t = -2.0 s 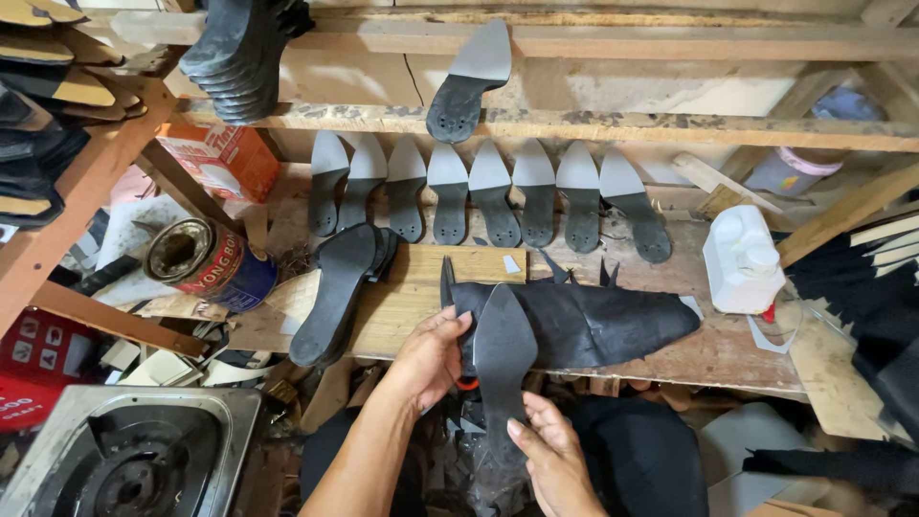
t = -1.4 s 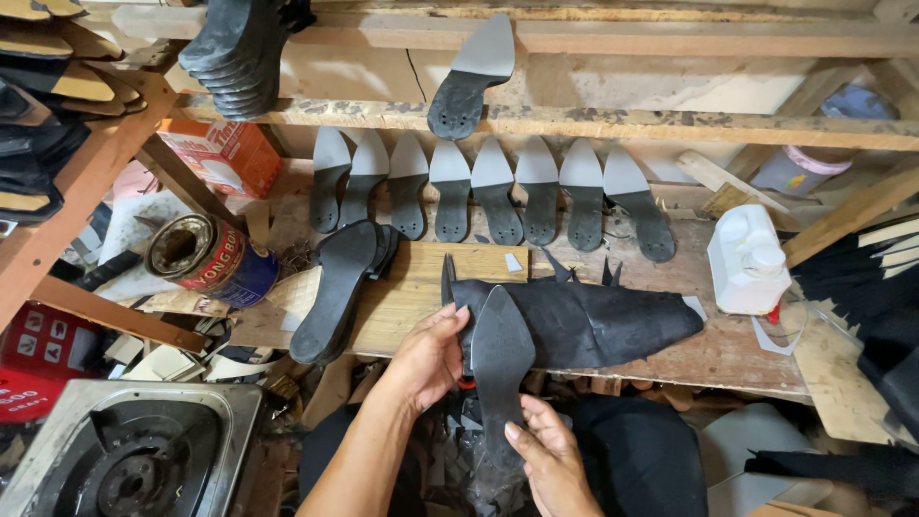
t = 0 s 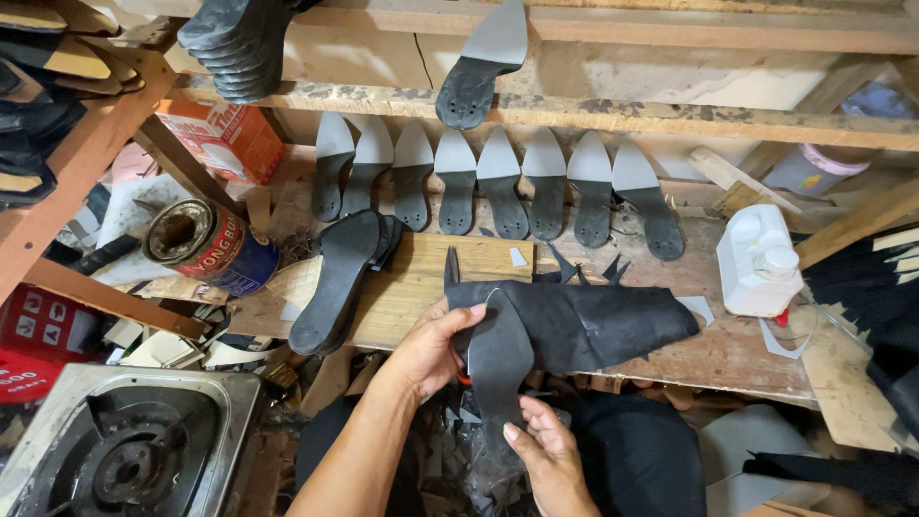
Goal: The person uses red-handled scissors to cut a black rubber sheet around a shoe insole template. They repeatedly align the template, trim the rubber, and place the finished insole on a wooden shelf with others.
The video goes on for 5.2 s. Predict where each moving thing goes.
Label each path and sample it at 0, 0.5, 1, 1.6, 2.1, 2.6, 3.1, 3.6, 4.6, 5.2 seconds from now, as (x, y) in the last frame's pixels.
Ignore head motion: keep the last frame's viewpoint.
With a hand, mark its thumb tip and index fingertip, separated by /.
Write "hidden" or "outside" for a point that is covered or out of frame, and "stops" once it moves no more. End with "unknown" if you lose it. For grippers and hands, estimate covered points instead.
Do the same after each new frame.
black shoe insole: (498, 373) (480, 356) (443, 358) (387, 281) (428, 268) (724, 273) (467, 354) (437, 370) (362, 367) (344, 369)
black rubber sheet: (577, 325) (549, 310) (514, 306) (442, 253) (492, 255) (867, 265) (576, 289) (532, 296) (444, 294) (431, 298)
red-handled scissors: (452, 284) (452, 284) (452, 284) (452, 284) (432, 331) (489, 381) (554, 487) (500, 419) (430, 403) (414, 387)
left hand: (481, 308)/(490, 298) (470, 336)/(479, 309) (433, 329)/(442, 300) (391, 243)/(405, 214) (452, 227)/(472, 178) (709, 244)/(729, 176) (463, 311)/(469, 295) (428, 332)/(435, 303) (355, 329)/(368, 299) (338, 333)/(354, 291)
right hand: (509, 430)/(510, 399) (491, 412)/(496, 383) (553, 332)/(559, 326) (393, 410)/(394, 399) (406, 369)/(424, 335) (518, 420)/(517, 382) (550, 505)/(521, 488) (514, 443)/(482, 466) (441, 419)/(419, 450) (424, 404)/(404, 440)

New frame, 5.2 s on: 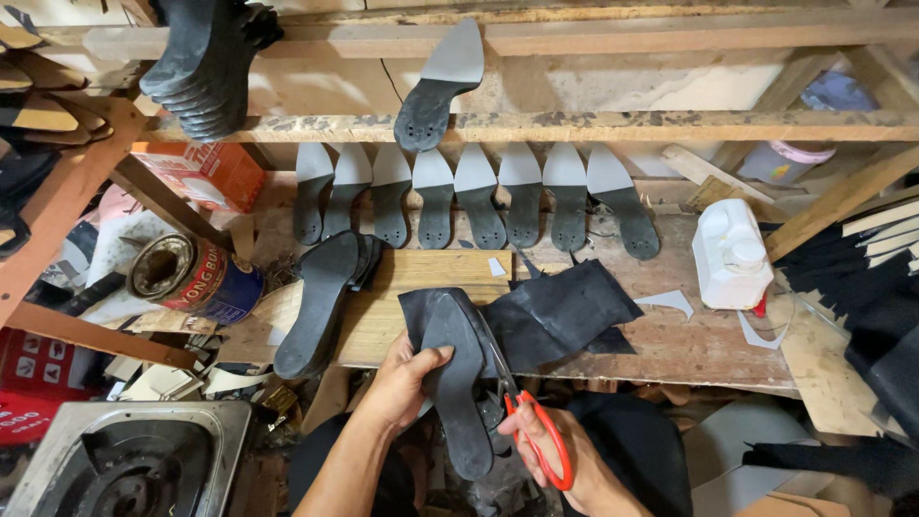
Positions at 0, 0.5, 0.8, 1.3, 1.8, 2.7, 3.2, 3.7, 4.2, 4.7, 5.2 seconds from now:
black shoe insole: (455, 382) (451, 399) (441, 404) (432, 414) (418, 422) (450, 434) (440, 454) (450, 492) (447, 516) (444, 461) (383, 365)
black rubber sheet: (537, 319) (523, 346) (502, 350) (467, 390) (323, 483) stops
red-handled scissors: (513, 391) (506, 387) (499, 386) (492, 390) (493, 379) (597, 365) stops
left hand: (448, 353)/(450, 316) (447, 369)/(454, 330) (437, 373)/(443, 331) (430, 385)/(438, 339) (414, 392)/(422, 343) (436, 416)/(437, 381) (432, 431)/(440, 404) (435, 434)/(453, 449) (431, 514)/(430, 509) (358, 450)/(401, 405) (394, 411)/(394, 376)
right hand: (529, 404)/(507, 435) (520, 397)/(496, 425) (512, 400)/(494, 425) (500, 403)/(481, 424) (514, 395)/(485, 419) (470, 432)/(469, 427) (473, 420)/(476, 436) (468, 423)/(457, 415) (483, 435)/(481, 429) (549, 407)/(533, 380) (543, 414)/(550, 398)

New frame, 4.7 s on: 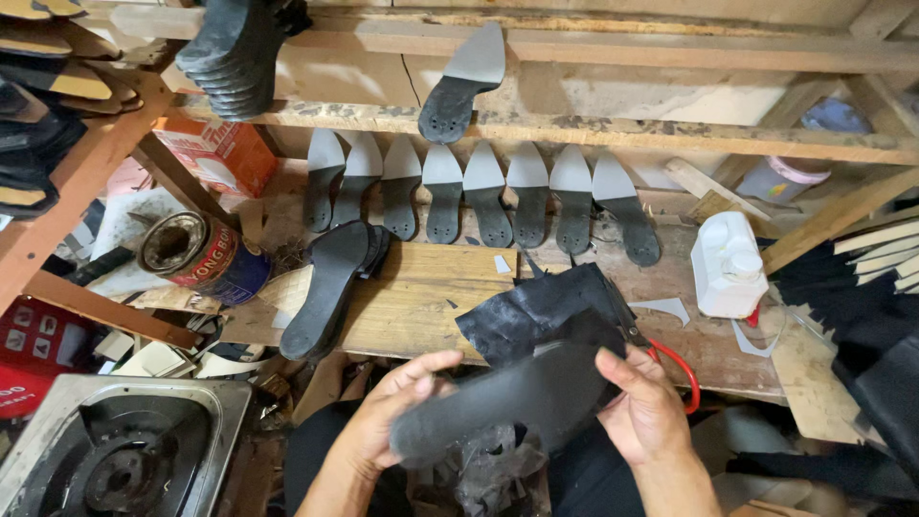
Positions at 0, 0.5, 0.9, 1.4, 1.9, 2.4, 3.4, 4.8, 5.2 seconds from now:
black shoe insole: (510, 402) (452, 318) (443, 304) (436, 290) (432, 293) (430, 291) (434, 300) (444, 317) (454, 325)
red-handled scissors: (639, 340) (639, 340) (633, 340) (605, 399) (548, 429) (537, 422) (526, 417) (531, 412) (529, 403)
left hand: (441, 384)/(469, 354) (464, 358)/(460, 330) (455, 340)/(450, 313) (447, 325)/(442, 301) (447, 327)/(439, 299) (448, 324)/(438, 298) (446, 335)/(440, 308) (444, 353)/(448, 328) (451, 374)/(458, 342)
right hand: (605, 359)/(586, 339) (586, 375)/(591, 364) (634, 382)/(661, 359) (600, 435)/(589, 420) (556, 479)/(532, 461) (544, 469)/(523, 447) (533, 455)/(519, 452) (529, 447)/(522, 444) (532, 437)/(517, 430)

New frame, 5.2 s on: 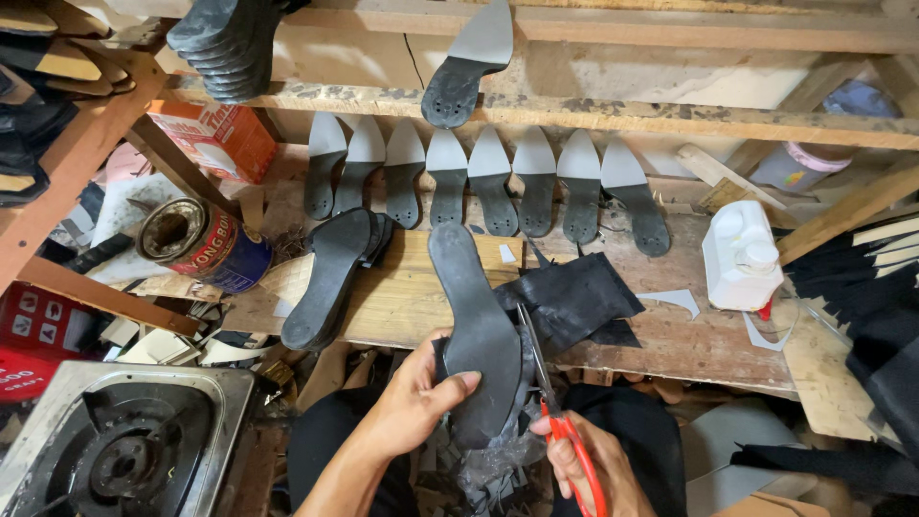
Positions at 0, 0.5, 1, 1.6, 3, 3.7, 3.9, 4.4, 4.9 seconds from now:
black shoe insole: (475, 325) (475, 329) (528, 386) (484, 354) (493, 399) (484, 427) (479, 430) (487, 438) (482, 453)
red-handled scissors: (551, 405) (567, 394) (673, 341) (582, 398) (555, 446) (553, 442) stops
left hand: (473, 377)/(479, 343) (469, 381)/(478, 346) (443, 367)/(479, 343) (450, 331)/(458, 311) (470, 373)/(481, 344) (474, 396)/(490, 363) (477, 400)/(495, 364) (489, 404)/(506, 367) (487, 423)/(508, 388)
right hand: (556, 442)/(537, 432) (577, 435)/(550, 425) (629, 354)/(647, 345) (569, 426)/(568, 421) (565, 499)/(547, 482) (559, 487)/(539, 469) (552, 486)/(540, 474) (555, 467)/(536, 457) (559, 468)/(548, 473)

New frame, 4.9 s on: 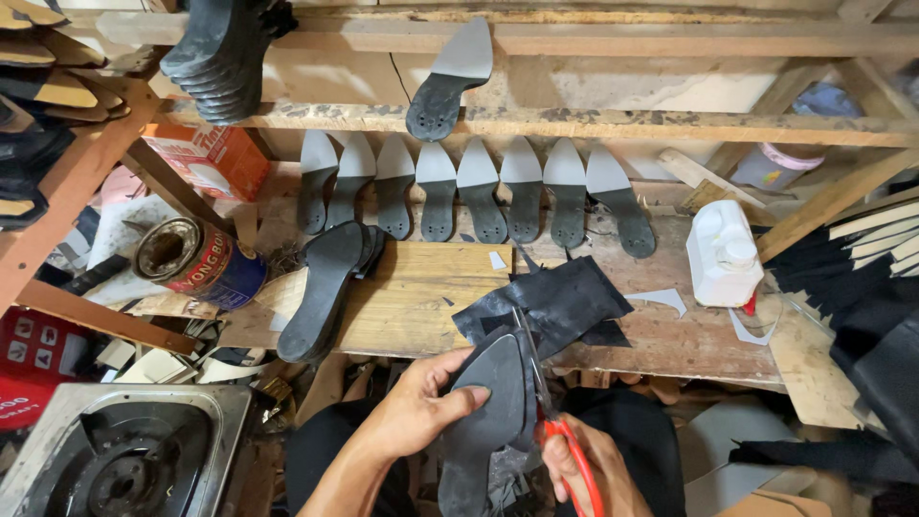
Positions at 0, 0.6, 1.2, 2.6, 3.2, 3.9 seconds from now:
black shoe insole: (478, 424) (459, 441) (439, 455) (417, 453) (422, 447) (422, 454)
red-handled scissors: (547, 414) (556, 416) (571, 411) (576, 440) (574, 439) (587, 442)
left hand: (482, 395)/(500, 365) (468, 407)/(491, 375) (460, 430)/(490, 370) (443, 436)/(481, 373) (448, 434)/(487, 372) (443, 443)/(483, 384)
right hand: (551, 439)/(543, 450) (569, 457)/(555, 457) (588, 443)/(571, 450) (579, 506)/(602, 473) (580, 502)/(597, 466) (606, 488)/(612, 480)

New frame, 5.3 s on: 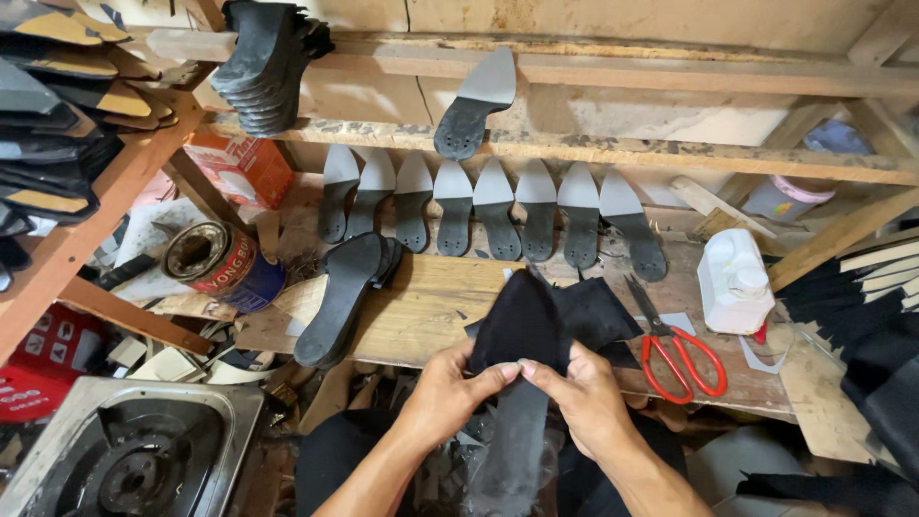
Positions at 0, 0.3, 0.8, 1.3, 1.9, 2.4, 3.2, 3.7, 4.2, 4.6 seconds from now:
black shoe insole: (518, 385) (509, 398) (446, 302) (345, 279) stops
black rubber sheet: (582, 319) (582, 319) (582, 319) (531, 294) (563, 289) (585, 301) (553, 333) (521, 333) (530, 327) (521, 328)
black insole with grey toe: (475, 102) (475, 102) (475, 102) (475, 102) (475, 102) (489, 164) (473, 247) (608, 294) (597, 274) (606, 244)
left hand: (508, 366)/(505, 350) (486, 383)/(486, 395) (432, 361)/(414, 294) (348, 318)/(322, 275) (469, 152)/(466, 161) (490, 243)/(506, 247) (454, 328)/(471, 323) (485, 379)/(480, 376) (507, 342)/(506, 338) (491, 352)/(495, 344)
right hand: (529, 367)/(525, 343) (517, 386)/(508, 375) (534, 326)/(533, 309) (572, 305)/(580, 292) (589, 300)/(597, 288) (602, 307)/(610, 293) (531, 422)/(534, 407) (577, 334)/(572, 323) (565, 322)/(571, 308) (579, 277)/(581, 267)

